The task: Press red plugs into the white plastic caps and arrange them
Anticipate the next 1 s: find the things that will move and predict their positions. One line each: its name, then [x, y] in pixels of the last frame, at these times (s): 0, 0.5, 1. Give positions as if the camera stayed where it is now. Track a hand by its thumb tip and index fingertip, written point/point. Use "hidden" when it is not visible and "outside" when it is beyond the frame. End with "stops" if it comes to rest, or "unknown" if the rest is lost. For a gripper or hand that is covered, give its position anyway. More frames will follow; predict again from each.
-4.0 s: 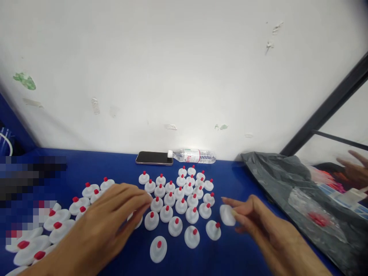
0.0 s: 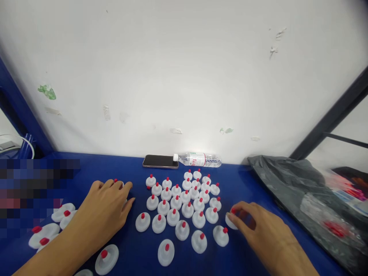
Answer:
white plastic cap: [232, 221] [224, 218] [224, 218]
left hand: [130, 194]/[130, 190] [126, 193]/[129, 198] unknown
right hand: [232, 213]/[233, 217] [269, 212]/[260, 216] unknown

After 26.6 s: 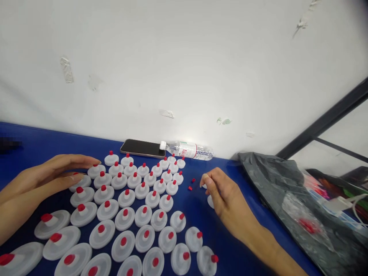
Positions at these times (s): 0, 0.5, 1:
white plastic cap: [210, 199] [207, 189] [210, 189]
right hand: [207, 178]/[203, 189] [203, 184]/[208, 203] [198, 187]/[198, 189]

